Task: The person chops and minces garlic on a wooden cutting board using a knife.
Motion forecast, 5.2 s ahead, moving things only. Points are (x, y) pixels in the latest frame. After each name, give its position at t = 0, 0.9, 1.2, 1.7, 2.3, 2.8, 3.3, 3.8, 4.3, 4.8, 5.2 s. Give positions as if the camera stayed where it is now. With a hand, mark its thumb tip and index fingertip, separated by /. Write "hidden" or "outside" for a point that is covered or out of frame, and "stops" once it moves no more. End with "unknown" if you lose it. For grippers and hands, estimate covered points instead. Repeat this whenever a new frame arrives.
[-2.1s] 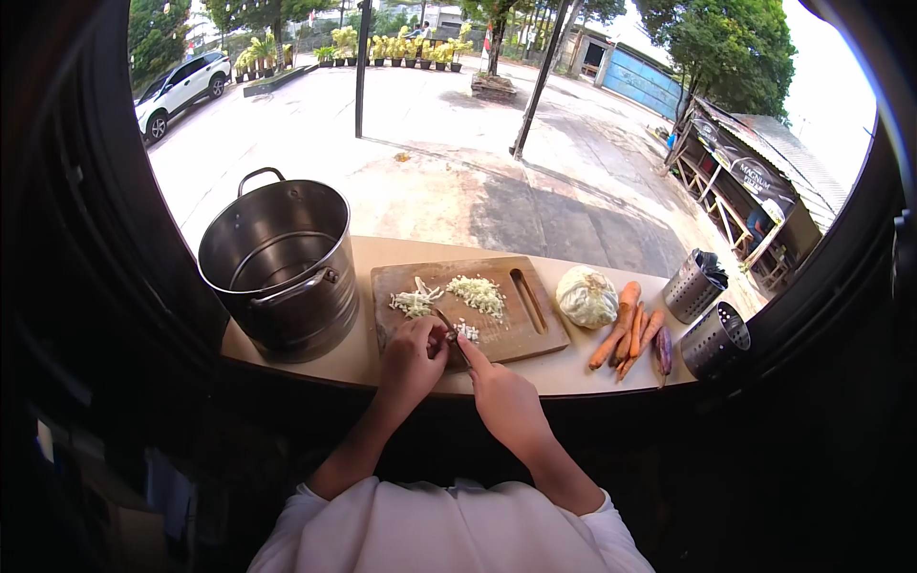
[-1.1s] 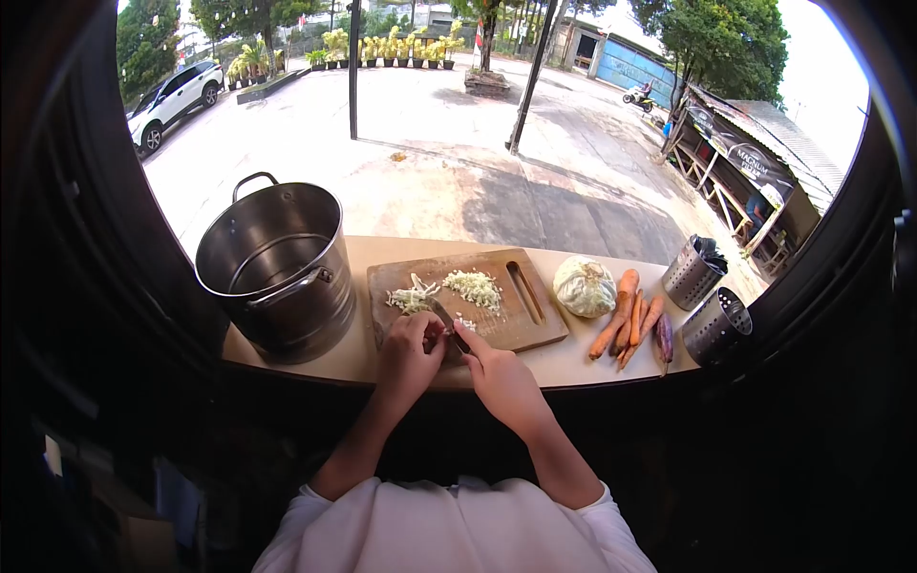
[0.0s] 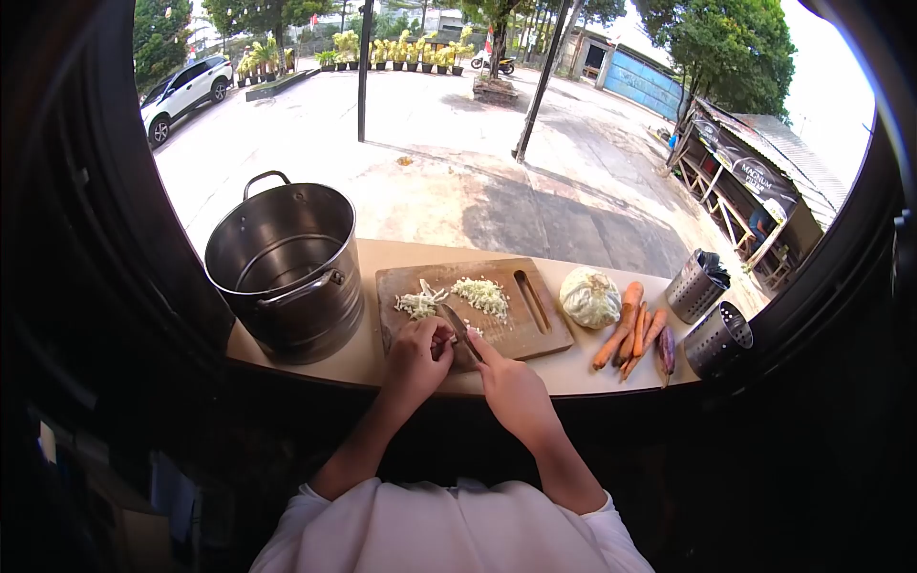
kitchen knife with black handle: (467, 341) (466, 349) (466, 350) (463, 344) (461, 344) (465, 347) (471, 353) (473, 352) (507, 330) (512, 332) (514, 328)
left hand: (447, 343)/(446, 332) (446, 343)/(445, 331) (446, 344)/(444, 329) (448, 343)/(446, 332) (447, 342)/(444, 334) (444, 340)/(444, 332) (445, 340)/(444, 332) (445, 340)/(442, 332) (448, 336)/(442, 329) (516, 363)/(526, 323) (521, 362)/(515, 320)
right hand: (479, 367)/(474, 333) (479, 378)/(473, 342) (482, 384)/(476, 346) (479, 371)/(471, 335) (473, 373)/(468, 339) (477, 374)/(472, 340) (490, 381)/(481, 345) (492, 382)/(482, 345) (523, 359)/(517, 328) (527, 344)/(536, 332) (529, 344)/(535, 323)

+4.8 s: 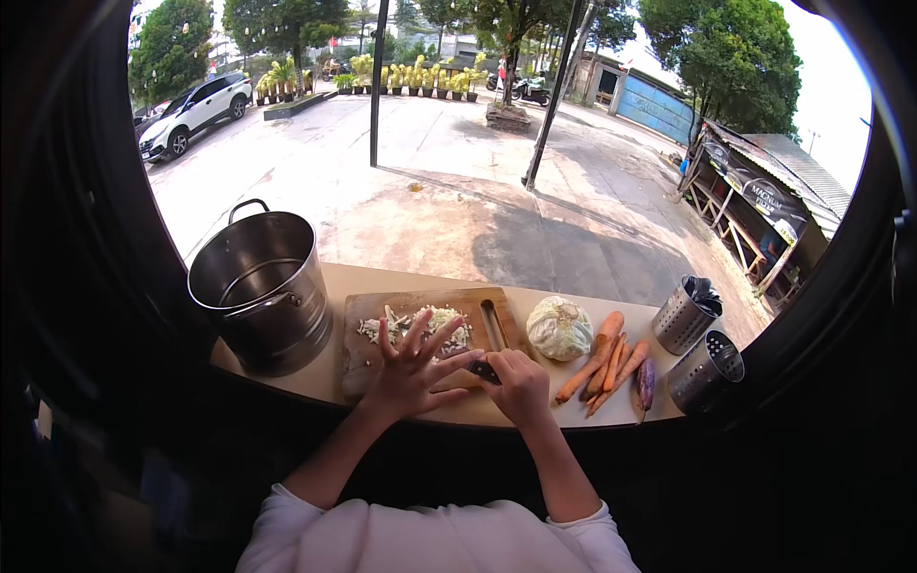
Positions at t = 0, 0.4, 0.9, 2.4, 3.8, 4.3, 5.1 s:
kitchen knife with black handle: (464, 361) (466, 357) (470, 354) (461, 359) (504, 324) stops
bunch of pale garlic strips: (393, 321) (393, 321) (393, 321) (393, 321) (393, 319) (402, 317) (405, 302)
left hand: (468, 392)/(477, 353) (471, 391)/(468, 349) (457, 367)/(441, 336) (353, 319)/(385, 322) (406, 331)/(380, 316) (403, 328)/(393, 323) (402, 311)/(401, 303)
right hand: (481, 374)/(488, 362) (482, 374)/(487, 353) (488, 370)/(496, 355) (480, 375)/(483, 358) (519, 349)/(526, 339) stops

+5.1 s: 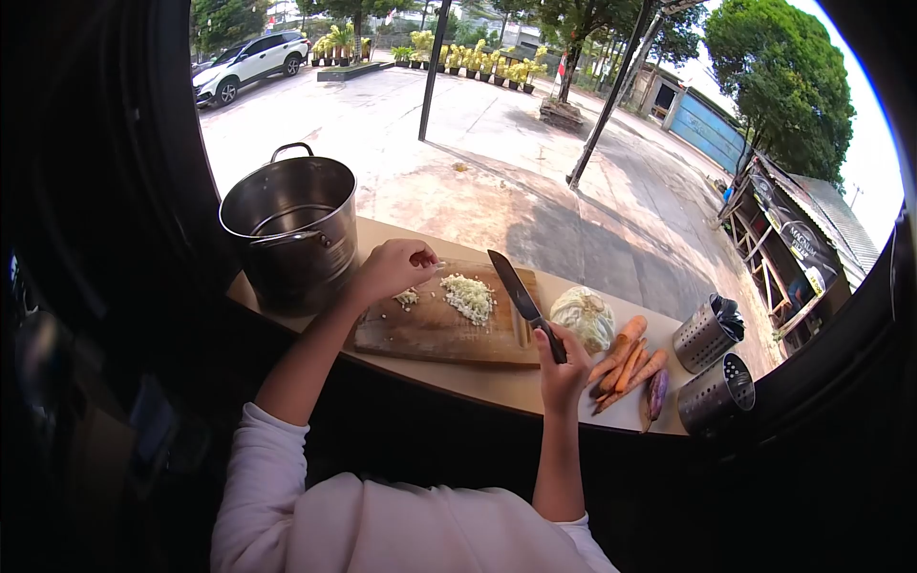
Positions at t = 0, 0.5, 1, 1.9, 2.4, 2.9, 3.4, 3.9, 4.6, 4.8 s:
kitchen knife with black handle: (526, 305) (523, 306) (522, 307) (519, 307) (516, 306) (516, 307) (516, 308) (517, 307) (510, 324) (485, 352)
bunch of pale garlic strips: (434, 264) (428, 333) (428, 333) (432, 332) stops
left hand: (430, 272)/(430, 264) (424, 320)/(423, 308) (400, 303)/(401, 290) (431, 330)/(424, 319) (434, 344)/(430, 323) (454, 363)/(446, 344) (430, 318)/(422, 310) (433, 334)/(434, 317) stops
right hand: (539, 332)/(548, 324) (536, 332)/(544, 324) (536, 332)/(543, 324) (533, 333)/(542, 325) (529, 332)/(539, 325) (530, 334)/(538, 326) (530, 334)/(538, 325) (531, 334)/(539, 326) (520, 359)/(528, 342) (502, 386)/(501, 351)

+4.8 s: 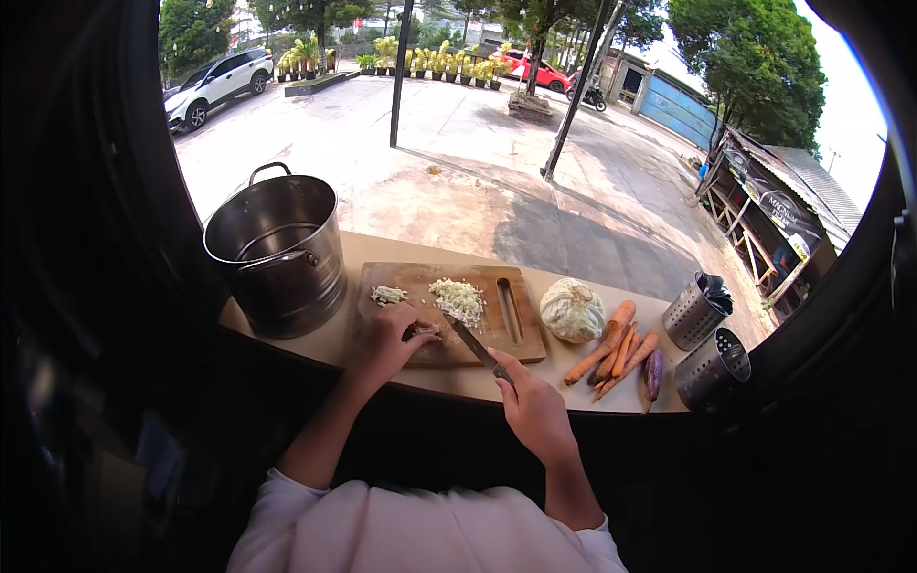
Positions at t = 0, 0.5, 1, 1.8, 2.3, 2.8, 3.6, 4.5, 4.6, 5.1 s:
kitchen knife with black handle: (481, 352) (456, 353) (459, 351) (444, 345) (456, 346) (448, 348) (462, 348) (456, 348) (455, 350) (443, 348)
right hand: (501, 384)/(497, 350) (479, 391)/(470, 357) (480, 393)/(470, 357) (465, 383)/(454, 350) (471, 379)/(465, 350) (465, 387)/(457, 351) (477, 379)/(473, 346) (472, 385)/(468, 350) (470, 386)/(465, 352) (459, 388)/(451, 356)

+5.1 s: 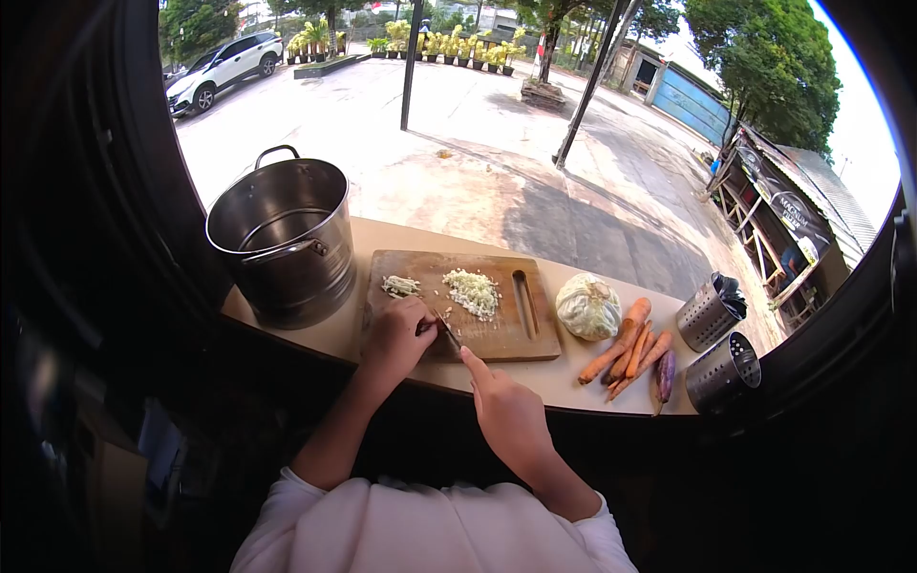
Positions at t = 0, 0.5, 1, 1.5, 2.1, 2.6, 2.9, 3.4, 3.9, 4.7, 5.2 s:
kitchen knife with black handle: (457, 344) (481, 337) (462, 348) (471, 343) (463, 349) (453, 343) (461, 344) (462, 347) (454, 340) (465, 351) (453, 341)
right hand: (473, 386)/(465, 352) (495, 373)/(492, 339) (478, 391)/(471, 355) (485, 375)/(484, 342) (479, 390)/(475, 351) (469, 386)/(462, 352) (478, 379)/(474, 345) (479, 388)/(475, 352) (472, 383)/(465, 343) (481, 391)/(478, 355) (470, 380)/(465, 344)

